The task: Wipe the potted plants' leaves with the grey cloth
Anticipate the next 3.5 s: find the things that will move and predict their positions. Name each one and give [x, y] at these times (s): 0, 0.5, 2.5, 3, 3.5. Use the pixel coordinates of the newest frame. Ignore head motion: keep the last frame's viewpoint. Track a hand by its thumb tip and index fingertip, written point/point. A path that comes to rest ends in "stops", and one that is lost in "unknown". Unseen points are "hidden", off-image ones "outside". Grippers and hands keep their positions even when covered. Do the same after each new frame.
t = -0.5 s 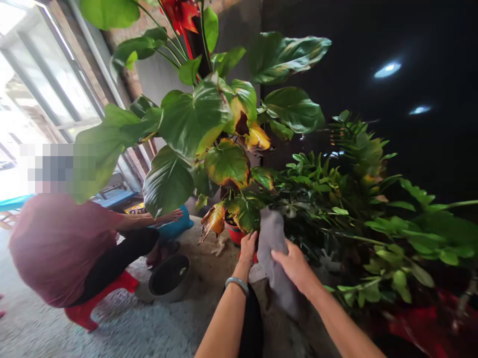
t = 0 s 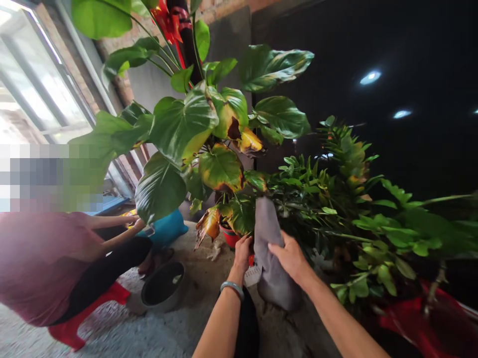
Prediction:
grey cloth: [272, 256] [277, 262] [294, 306] [306, 307] [314, 318]
right hand: [272, 246]/[265, 236] [276, 249]/[270, 240] [290, 278]/[279, 270] [306, 280]/[295, 267] [316, 282]/[314, 278]

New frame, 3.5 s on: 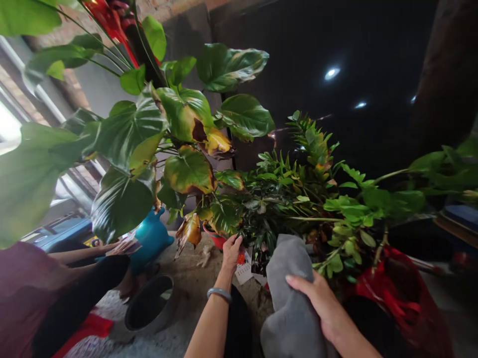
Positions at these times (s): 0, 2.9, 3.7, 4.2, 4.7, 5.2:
grey cloth: [291, 301] [263, 268] [287, 307] [284, 290] [287, 290] [282, 306]
right hand: [290, 268]/[290, 265] [260, 241]/[256, 232] [289, 271]/[289, 272] [292, 257]/[294, 259] [293, 289]/[295, 290] [284, 288]/[279, 288]

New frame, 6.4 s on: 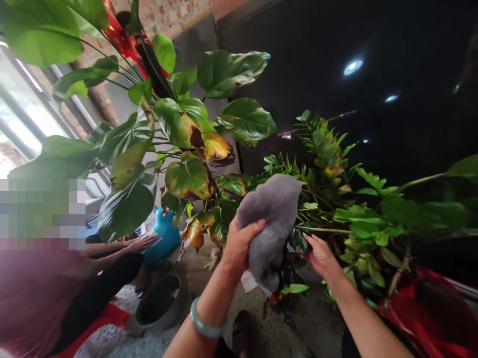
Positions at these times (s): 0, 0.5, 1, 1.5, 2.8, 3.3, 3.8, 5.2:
grey cloth: [269, 224] [279, 255] [271, 261] [275, 259] [233, 307] [234, 280] [241, 256] [265, 224]
left hand: [265, 223]/[260, 213] [275, 249]/[275, 234] [269, 250]/[271, 239] [267, 256]/[269, 241] [232, 282]/[233, 272] [231, 258]/[234, 258] [236, 245]/[241, 244] [258, 219]/[260, 215]

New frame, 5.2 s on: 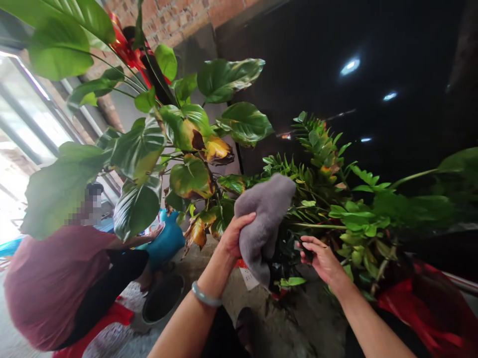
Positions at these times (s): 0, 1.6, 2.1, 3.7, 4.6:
grey cloth: [264, 221] [219, 213] [216, 240] [236, 277] [277, 265]
left hand: [257, 216]/[259, 212] [214, 220]/[218, 215] [210, 239]/[215, 234] [225, 269]/[231, 260] [275, 255]/[277, 245]
right hand: [302, 245]/[303, 240] [302, 244]/[303, 239] [304, 243]/[304, 238] [309, 239]/[303, 236] [314, 230]/[300, 237]

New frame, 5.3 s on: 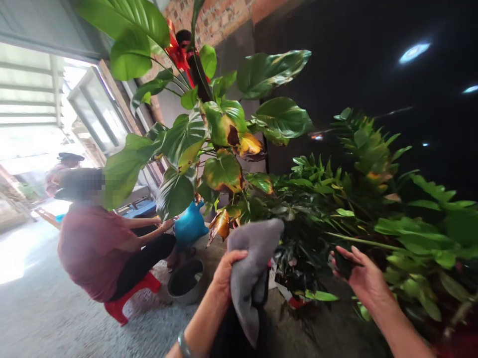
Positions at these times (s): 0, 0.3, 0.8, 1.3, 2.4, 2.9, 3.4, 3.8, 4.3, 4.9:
grey cloth: [251, 268] [257, 232] [256, 226] hidden [254, 227] [249, 263] [259, 271] [266, 277] [260, 253] [264, 255]
left hand: [248, 250]/[250, 248] [251, 233]/[254, 230] [252, 234]/[254, 231] unknown
right hand: [348, 249]/[339, 249] [344, 248]/[337, 248] [338, 254]/[339, 249] [343, 255]/[340, 250] [338, 260]/[339, 255] stops

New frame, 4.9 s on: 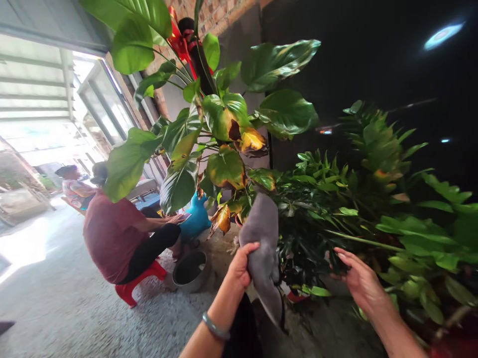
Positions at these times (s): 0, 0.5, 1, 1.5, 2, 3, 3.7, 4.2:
grey cloth: [262, 251] [271, 214] [298, 218] [288, 238] [257, 274] [247, 215] [258, 219] [276, 213]
left hand: [256, 248]/[258, 245] [267, 232]/[266, 227] [290, 234]/[290, 221] [270, 241]/[275, 229] [246, 267]/[251, 254] [242, 220]/[242, 215] [253, 222]/[252, 216] [267, 221]/[266, 217]
right hand: [337, 257]/[337, 251] [343, 250]/[337, 248] [345, 252]/[341, 251] [347, 256]/[347, 254] [339, 260]/[341, 256] [330, 261]/[335, 254] [334, 261]/[336, 252] [344, 255]/[341, 249]

